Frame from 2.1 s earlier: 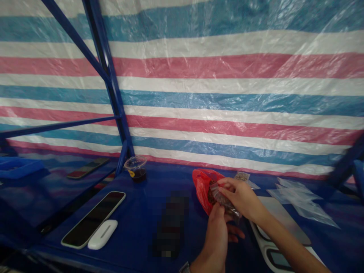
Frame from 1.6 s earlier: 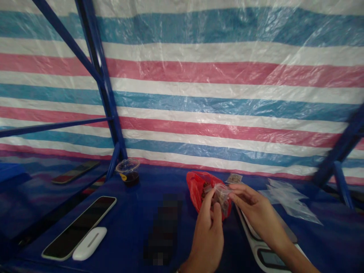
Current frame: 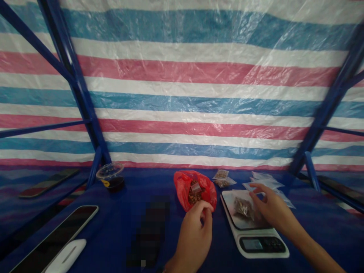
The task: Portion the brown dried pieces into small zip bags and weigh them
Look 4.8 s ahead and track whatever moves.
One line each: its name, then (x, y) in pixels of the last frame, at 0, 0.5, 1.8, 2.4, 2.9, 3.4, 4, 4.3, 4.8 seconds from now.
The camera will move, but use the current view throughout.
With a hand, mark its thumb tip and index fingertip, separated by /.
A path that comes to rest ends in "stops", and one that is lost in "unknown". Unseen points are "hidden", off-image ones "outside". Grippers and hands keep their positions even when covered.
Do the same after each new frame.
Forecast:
small zip bag of brown dried pieces: (243, 207) (244, 207) (244, 208) (205, 208) (207, 220) (204, 221) (201, 219) (198, 217) (194, 211)
small clear plastic scoop cup: (195, 187) (195, 187) (195, 187) (195, 187) (200, 184) (198, 189) (195, 196) (196, 194) (203, 202)
left hand: (209, 206)/(216, 212) (220, 220)/(228, 224) (219, 219)/(228, 223) (208, 213)/(202, 192) (206, 233)/(207, 214) (204, 230)/(204, 211) (202, 226)/(205, 213) (199, 222)/(203, 213) (197, 213)/(201, 201)
right hand: (252, 192)/(249, 186) (270, 185)/(265, 180) (244, 191)/(239, 191) (206, 199)/(202, 208) (197, 188)/(196, 184) unknown

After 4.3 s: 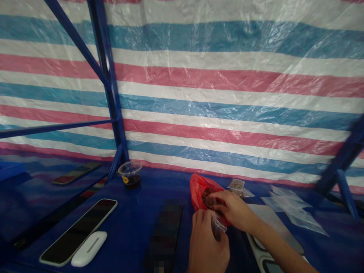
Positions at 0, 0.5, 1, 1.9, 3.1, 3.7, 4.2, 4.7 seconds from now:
small zip bag of brown dried pieces: (218, 227) (214, 219) (213, 218) (201, 213) (207, 218) (207, 210) (219, 218) (265, 221)
small clear plastic scoop cup: (211, 201) (221, 211) (221, 202) (213, 205) (213, 208) hidden hidden hidden
left hand: (216, 232)/(220, 223) (215, 222)/(218, 209) (214, 222)/(215, 206) (208, 213)/(209, 209) (214, 215)/(213, 207) (211, 211)/(208, 200) (224, 218)/(215, 198) (230, 226)/(220, 199)
right hand: (217, 203)/(210, 205) (230, 212)/(216, 201) (228, 205)/(215, 194) (216, 209)/(208, 205) (223, 205)/(208, 202) (218, 211)/(215, 214) (228, 216)/(226, 219) (275, 207)/(270, 205)

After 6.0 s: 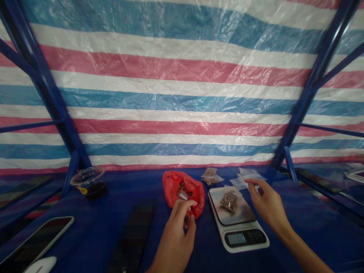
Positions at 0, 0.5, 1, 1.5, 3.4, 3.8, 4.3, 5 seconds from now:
small zip bag of brown dried pieces: (229, 202) (229, 202) (226, 203) (191, 195) (189, 189) (201, 200) (229, 203) (229, 205)
left hand: (191, 213)/(198, 206) (191, 212)/(198, 206) (201, 215)/(205, 208) (191, 188)/(196, 193) (187, 192)/(187, 181) (196, 200)/(201, 188) (190, 194)/(199, 195) (197, 203)/(204, 207)
right hand: (250, 183)/(244, 181) (240, 188)/(236, 189) (232, 186)/(230, 191) (188, 179)/(183, 174) (196, 185)/(200, 177) (210, 192)/(212, 180) (235, 187)/(234, 182) (249, 184)/(244, 181)

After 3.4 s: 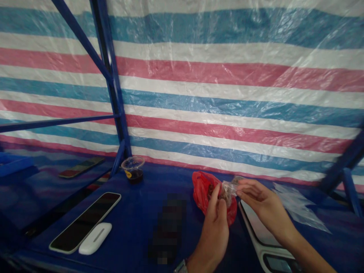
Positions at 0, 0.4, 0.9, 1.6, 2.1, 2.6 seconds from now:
small zip bag of brown dried pieces: (227, 193) (244, 207) (272, 219) stops
left hand: (223, 196)/(218, 185) (234, 207)/(236, 195) (228, 198)/(234, 201) (236, 210)/(241, 216) (232, 211)/(236, 215) (228, 213)/(231, 216)
right hand: (236, 190)/(237, 183) (254, 201)/(254, 189) (276, 202)/(274, 196) (297, 204)/(287, 198) (296, 207)/(287, 203) (284, 208)/(277, 204)

